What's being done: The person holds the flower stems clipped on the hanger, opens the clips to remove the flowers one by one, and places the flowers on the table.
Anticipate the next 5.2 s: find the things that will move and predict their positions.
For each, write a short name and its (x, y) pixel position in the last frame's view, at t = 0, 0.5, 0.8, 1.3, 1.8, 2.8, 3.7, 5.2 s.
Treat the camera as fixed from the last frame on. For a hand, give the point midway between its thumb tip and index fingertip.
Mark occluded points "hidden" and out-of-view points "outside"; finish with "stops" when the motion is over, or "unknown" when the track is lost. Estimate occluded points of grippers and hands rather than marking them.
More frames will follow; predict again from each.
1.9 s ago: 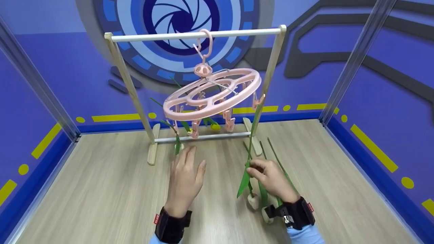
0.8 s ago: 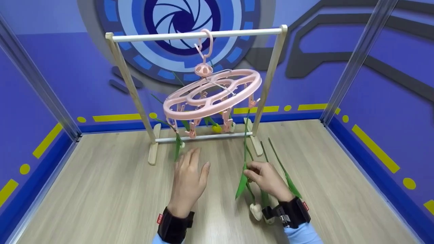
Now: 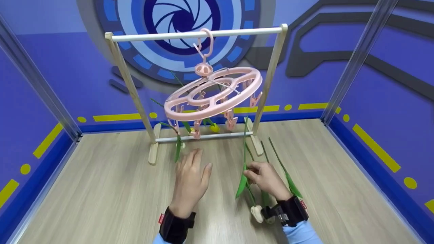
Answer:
white tulip: (245, 171) (245, 173) (245, 175) (244, 178) (244, 180) (245, 181) (243, 182) (239, 182)
left hand: (209, 158) (215, 162) (216, 162) (216, 163) (216, 163) (215, 163) (210, 161) (170, 135)
right hand: (245, 173) (246, 175) (245, 177) (248, 178) (248, 180) (246, 184) (245, 182) (248, 167)

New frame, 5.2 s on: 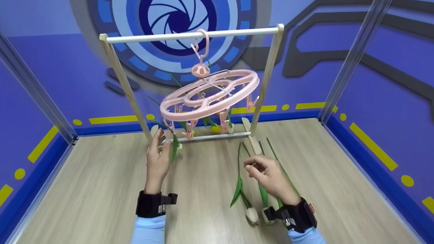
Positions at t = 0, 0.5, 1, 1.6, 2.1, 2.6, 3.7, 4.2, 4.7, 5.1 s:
white tulip: (175, 140) (177, 141) (186, 154) (199, 165) (210, 169) (217, 168) (218, 165) stops
left hand: (168, 137) (168, 134) (177, 134) (193, 142) (203, 148) (210, 150) (207, 150) (202, 146) (205, 148) (207, 150)
right hand: (247, 168) (246, 168) (245, 169) (236, 174) (221, 171) stops

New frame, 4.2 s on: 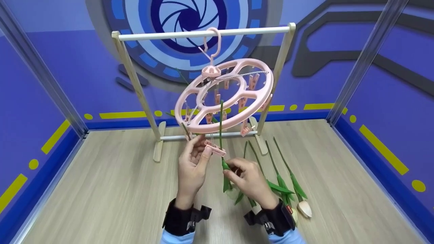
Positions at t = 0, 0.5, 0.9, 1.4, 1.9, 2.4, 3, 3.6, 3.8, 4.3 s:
left hand: (209, 143) (212, 146) (214, 147) (213, 146) (215, 150) stops

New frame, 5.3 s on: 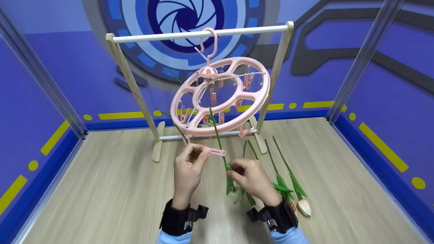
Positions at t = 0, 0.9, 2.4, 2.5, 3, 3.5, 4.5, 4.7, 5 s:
white tulip: (227, 167) (232, 171) (241, 165) (240, 166) (235, 170) (231, 176) (227, 180) stops
left hand: (211, 152) (209, 152) (201, 144) (201, 144) (201, 146) (198, 146) (199, 149) stops
right hand: (230, 174) (235, 178) (242, 175) (241, 176) (237, 174) (238, 179) (234, 188) stops

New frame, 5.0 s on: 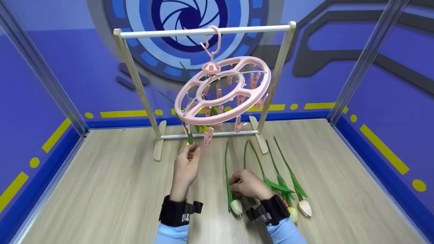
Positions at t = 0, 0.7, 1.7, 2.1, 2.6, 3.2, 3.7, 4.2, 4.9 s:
yellow tulip: (189, 136) (189, 136) (189, 136) (189, 136) (189, 136) (200, 150) (209, 157) (214, 160) (217, 160)
left hand: (201, 149) (199, 149) (190, 144) (184, 137) (183, 131) (196, 134) (205, 141) (211, 148) (209, 145)
right hand: (233, 188) (234, 186) (236, 176) (234, 171) (230, 169) (228, 169) (221, 165) (217, 168) (219, 169)

